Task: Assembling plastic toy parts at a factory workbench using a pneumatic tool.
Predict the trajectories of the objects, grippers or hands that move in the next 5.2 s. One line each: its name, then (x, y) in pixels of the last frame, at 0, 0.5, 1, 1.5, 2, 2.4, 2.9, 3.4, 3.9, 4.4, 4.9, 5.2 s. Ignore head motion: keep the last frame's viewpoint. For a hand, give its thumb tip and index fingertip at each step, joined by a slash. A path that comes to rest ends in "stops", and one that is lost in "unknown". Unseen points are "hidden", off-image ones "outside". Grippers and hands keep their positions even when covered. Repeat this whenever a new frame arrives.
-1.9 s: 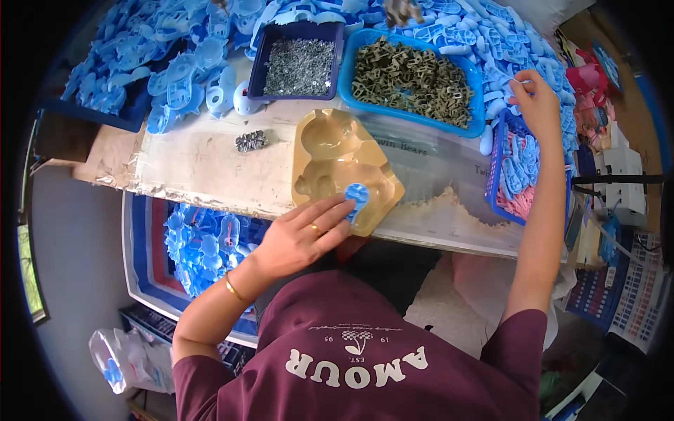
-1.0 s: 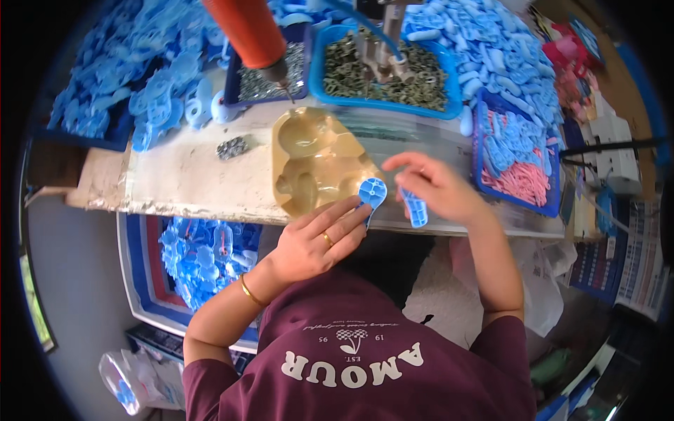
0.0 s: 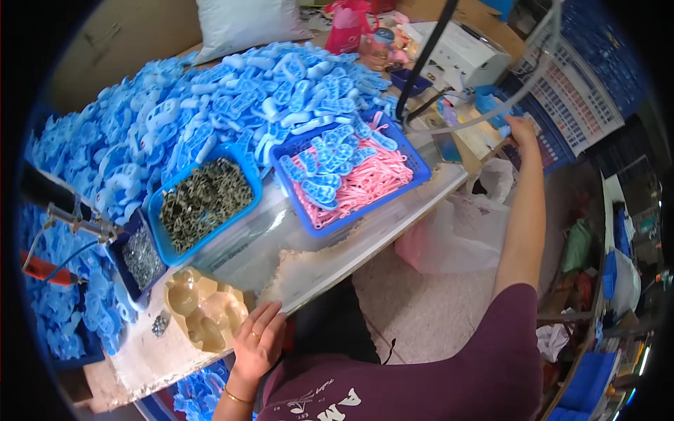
blue plastic toy leg: hidden hidden (293, 195) (227, 329) (195, 341) (200, 348) stops
blue animal-shaped toy body shell: (127, 306) (127, 306) (127, 306) (127, 306) (127, 306) (123, 307) (108, 323) (193, 314) (209, 308) (214, 305) (215, 303) (218, 299)
left hand: (278, 323)/(283, 315) (283, 326)/(288, 314) (253, 329)/(249, 318) (198, 340)/(192, 336) (178, 344)/(172, 339) (148, 302)/(128, 293) (108, 335)/(97, 317) (154, 324)/(163, 301) (234, 327)/(206, 298) (235, 325)/(211, 296) stops
right hand: (506, 108)/(504, 120) (325, 156)/(328, 149) (292, 181)/(303, 170) (242, 332)/(243, 316) (214, 313)/(195, 312) (212, 319)/(200, 313) (213, 326)/(206, 322) (239, 325)/(197, 298) (247, 317)/(222, 289) (249, 318)/(223, 292) (211, 213)/(205, 207) (207, 201)/(204, 201)

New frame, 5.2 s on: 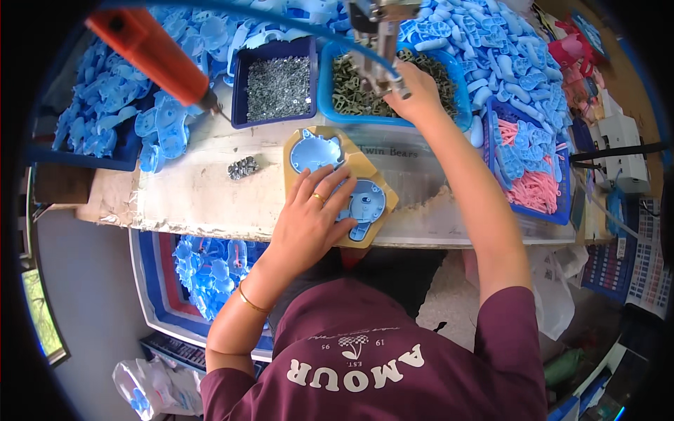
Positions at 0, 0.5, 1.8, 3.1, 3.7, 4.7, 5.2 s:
blue animal-shaped toy body shell: (345, 184) (332, 177) (332, 177) (332, 177) (332, 177) (327, 185) (300, 194)
small olive plastic clip: (392, 89) (377, 178) (352, 195) (336, 204) (315, 202) (342, 203) hidden
pink plastic lever with ring end: hidden hidden (374, 195) (348, 214) (325, 197) (341, 195) (340, 198)
orange electric screwdriver: (153, 55) (153, 55) (153, 55) (153, 55) (153, 55) (153, 55) (224, 84)
left hand: (350, 222)/(353, 180) (372, 184)/(371, 173) (353, 185)/(351, 189) (334, 201)/(337, 200) (311, 211)/(311, 195) (320, 222)/(324, 197) (278, 169)/(275, 161)
right hand: (388, 86)/(384, 83) (385, 188)/(383, 179) (392, 193)/(412, 189) (351, 221)/(345, 208) (332, 198)/(333, 191) (363, 199)/(367, 194) (127, 87)/(168, 28)

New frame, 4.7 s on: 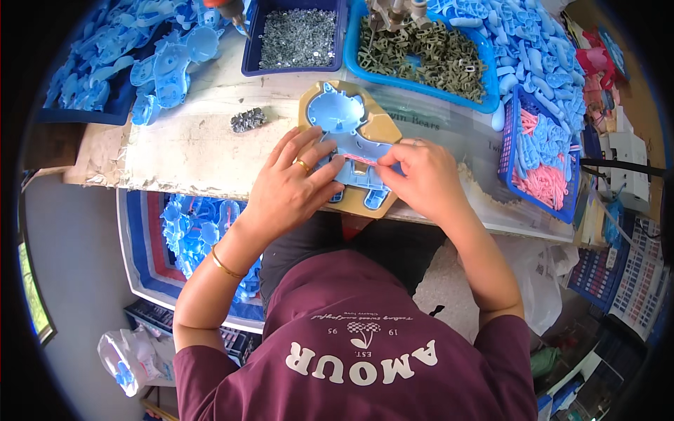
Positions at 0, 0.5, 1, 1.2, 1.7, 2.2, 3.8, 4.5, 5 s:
blue animal-shaped toy body shell: (353, 145) (333, 148) (333, 148) (333, 148) (333, 148) (333, 148) (348, 154) (352, 162) (362, 152)
orange electric screwdriver: (226, 8) (253, 23) outside outside (434, 6) (461, 29) (201, 26) stops
black and silver pneumatic tool: (398, 13) hidden hidden hidden hidden hidden outside (415, 59) (441, 12)
small silver screw: hidden hidden hidden hidden (379, 119) (386, 146) hidden hidden hidden
left hand: (333, 186)/(341, 160) (293, 123)/(291, 115) (324, 58)/(316, 50) (311, 45)/(308, 41) (374, 126)/(361, 113) (388, 159)/(375, 136) (350, 193)/(359, 164) (358, 190)/(363, 161) (344, 187)/(345, 170)
right hand: (382, 167)/(387, 162) outside outside (363, 7)/outside (348, 13)/outside (364, 71)/(360, 39) unknown

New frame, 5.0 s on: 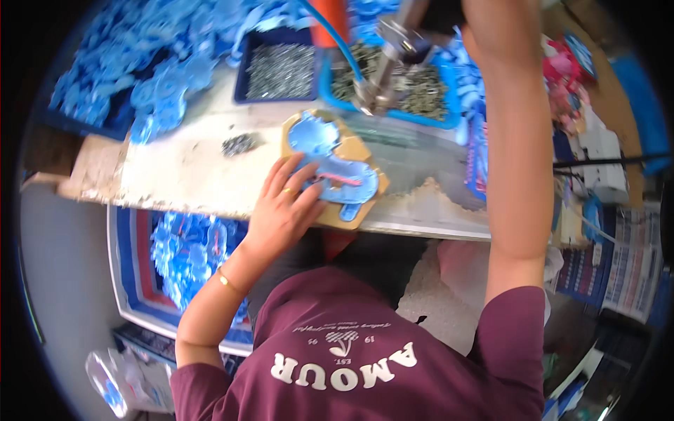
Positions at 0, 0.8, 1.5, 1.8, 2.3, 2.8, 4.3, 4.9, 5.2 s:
black and silver pneumatic tool: (400, 42) outside stops
blue plastic toy leg: hidden (501, 76) (407, 153) (385, 172) (357, 188) (351, 212) stops
blue plastic toy leg: hidden hidden hidden hidden (472, 65) (333, 180) (314, 204) hidden hidden
left hand: (322, 205)/(323, 189) (213, 254)/(210, 220) (397, 176)/(408, 151) (369, 208)/(386, 184) (346, 227)/(364, 204) (338, 247)/(347, 229) (321, 210)/(315, 160) (347, 206)/(348, 163) (347, 206)/(349, 163)

